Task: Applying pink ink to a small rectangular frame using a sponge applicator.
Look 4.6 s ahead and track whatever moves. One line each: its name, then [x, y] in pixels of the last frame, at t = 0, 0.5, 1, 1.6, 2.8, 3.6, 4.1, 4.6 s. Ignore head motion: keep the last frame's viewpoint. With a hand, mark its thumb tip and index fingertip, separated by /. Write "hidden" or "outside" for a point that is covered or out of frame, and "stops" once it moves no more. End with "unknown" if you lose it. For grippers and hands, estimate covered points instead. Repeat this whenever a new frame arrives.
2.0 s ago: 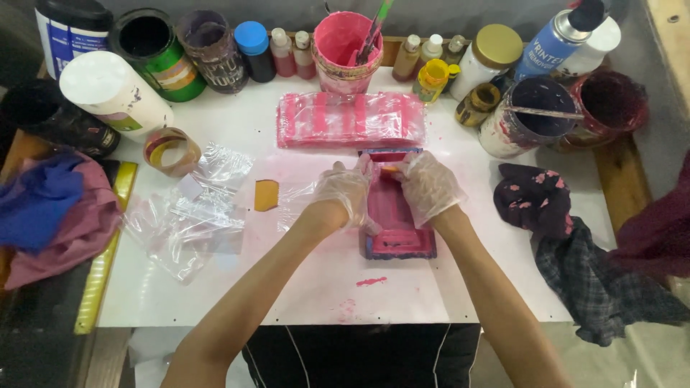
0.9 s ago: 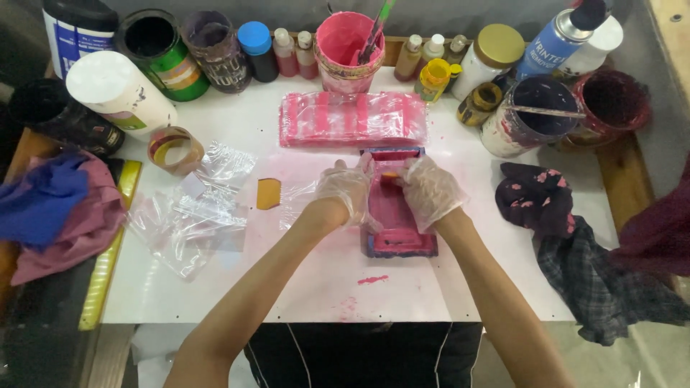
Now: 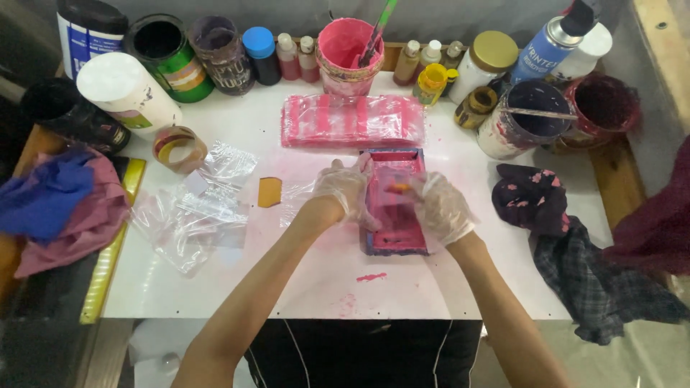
small blue screen-printing frame with pink ink: [396, 202] [399, 201] [399, 200] [399, 201] [430, 178] [362, 206] stops
orange squeegee applicator with pink ink: [400, 188] [396, 152] [360, 156] stops
left hand: [374, 229]/[373, 162] [374, 229]/[373, 162] [380, 229]/[368, 164] [362, 210]/[357, 185] [326, 169]/[322, 156] [343, 178]/[329, 164] stops
right hand: [402, 195]/[398, 183] [408, 145]/[413, 136] [419, 186]/[425, 178] [421, 186]/[425, 176] [460, 172]/[464, 161] [384, 196]/[390, 188] [385, 198]/[391, 190] [383, 199]/[392, 194]

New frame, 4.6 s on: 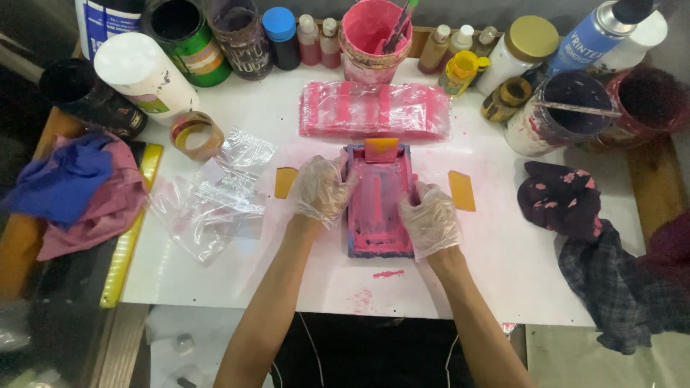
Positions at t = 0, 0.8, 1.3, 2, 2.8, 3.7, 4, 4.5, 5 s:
orange squeegee applicator with pink ink: [382, 150] [377, 151] [382, 148] [382, 148] [382, 148] [374, 162] [378, 215] [382, 213] [381, 156]
left hand: [363, 171]/[352, 155] [365, 234]/[352, 159] [348, 161]/[340, 157] [344, 172]/[344, 157] [332, 160]/[340, 153] [362, 229]/[353, 159] [362, 226]/[355, 159] stops
right hand: [403, 195]/[412, 189] [391, 150]/[385, 133] [414, 204]/[423, 203] [397, 216]/[407, 214] [426, 205]/[438, 197] [380, 171]/[377, 161] [393, 220]/[390, 209] [389, 218]/[384, 213] [388, 172]/[390, 161]

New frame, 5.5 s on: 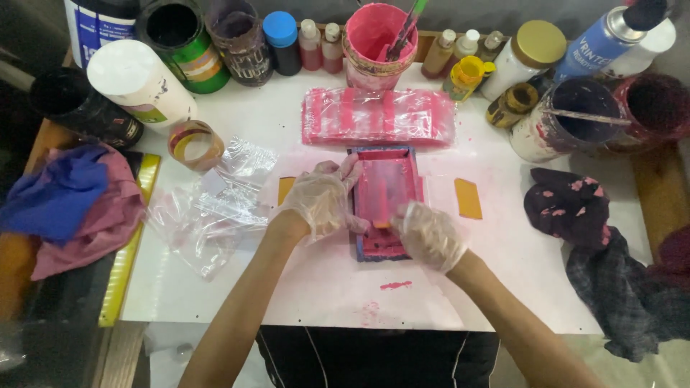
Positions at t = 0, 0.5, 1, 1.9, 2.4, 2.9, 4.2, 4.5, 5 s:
orange squeegee applicator with pink ink: [383, 225] [377, 166] [382, 232] [382, 237] [380, 158] [384, 219] [383, 238] [382, 224] [375, 179]
right hand: [401, 224]/[399, 218] [363, 185]/[368, 177] [378, 235]/[389, 232] [375, 224]/[387, 224] [366, 170]/[381, 163] [391, 224]/[395, 217] [393, 244]/[389, 233] [392, 227]/[391, 215] [372, 194]/[373, 184]

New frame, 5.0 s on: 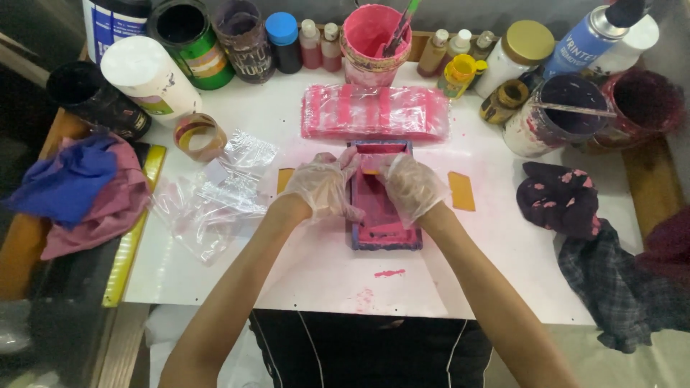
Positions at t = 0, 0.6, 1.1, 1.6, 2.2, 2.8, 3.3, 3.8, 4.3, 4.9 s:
small blue screen-printing frame with pink ink: [384, 195] [384, 195] [384, 195] [386, 194] [386, 196] [361, 183] [337, 176] [341, 188] [344, 197] [344, 197]
orange squeegee applicator with pink ink: [372, 172] [386, 163] [365, 109] stops
left hand: [365, 222]/[358, 159] [366, 222]/[359, 159] [367, 221]/[359, 157] [366, 153]/[353, 146] [371, 162]/[351, 160] [342, 151]/[334, 152] [310, 149]/[305, 148] [324, 157]/[312, 155] [332, 164]/[320, 159] [329, 164]/[319, 161]
right hand: [369, 187]/[370, 178] [389, 157]/[392, 167] [458, 120]/[447, 109] [477, 148]/[447, 122] [477, 153]/[443, 123] [476, 152]/[443, 121] [491, 144]/[460, 124] [459, 145]/[452, 135] [453, 157]/[455, 146] [436, 177]/[441, 161]

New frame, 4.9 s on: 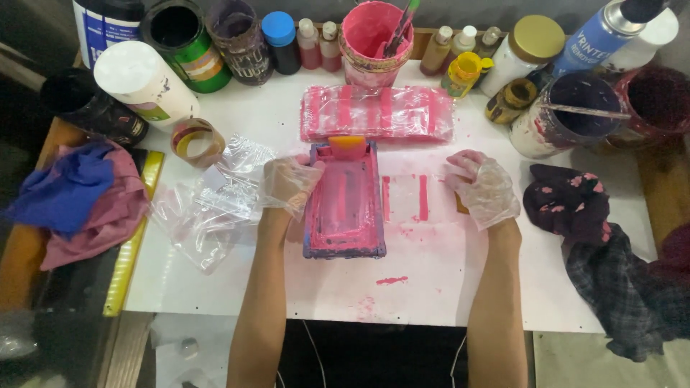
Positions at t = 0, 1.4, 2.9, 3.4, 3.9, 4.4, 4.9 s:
small blue screen-printing frame with pink ink: [344, 200] [364, 204] [350, 200] stops
orange squeegee applicator with pink ink: [347, 147] [368, 145] [356, 158] [357, 161] [367, 153] [374, 148] [374, 147]
left hand: [329, 167]/[318, 164] [358, 162]/[352, 165] [337, 167]/[324, 162] [337, 166]/[323, 162] [336, 166]/[319, 162] [302, 162]/[301, 163] [326, 172]/[315, 167]
right hand: [439, 180]/[444, 163] [381, 150]/[380, 142] [367, 159]/[369, 155] [369, 162]/[369, 158] [376, 154]/[375, 150] [380, 149]/[380, 147] [381, 148]/[381, 145]

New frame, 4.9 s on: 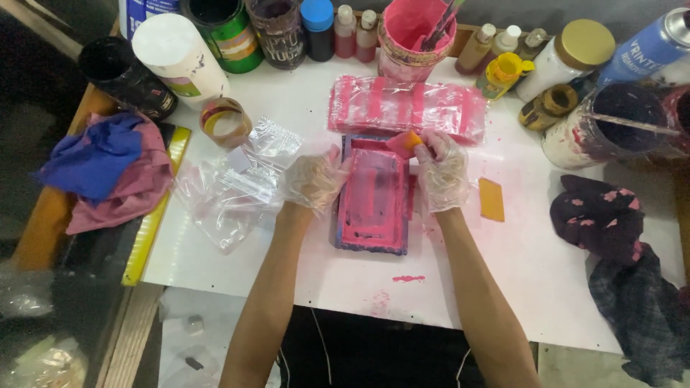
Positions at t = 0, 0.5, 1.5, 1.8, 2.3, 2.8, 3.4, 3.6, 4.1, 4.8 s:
orange squeegee applicator with pink ink: [405, 143] [405, 144] [420, 137] [420, 137] [418, 137] [419, 137] [415, 138] [412, 139] [408, 138] [395, 143]
left hand: [353, 164]/[340, 159] [351, 167]/[344, 162] [357, 161]/[345, 153] [356, 162]/[344, 152] [358, 161]/[346, 152] [324, 146]/[320, 142] [338, 181]/[341, 179] [337, 182]/[340, 181] [335, 183]/[341, 180] [351, 176]/[343, 161]
right hand: [414, 145]/[415, 142] [412, 145]/[413, 143] [422, 139]/[424, 126] [423, 139]/[423, 127] [422, 139]/[422, 127] [423, 141]/[423, 129] [419, 140]/[418, 127] [416, 140]/[415, 125] [413, 135]/[415, 121] [408, 141]/[406, 138]

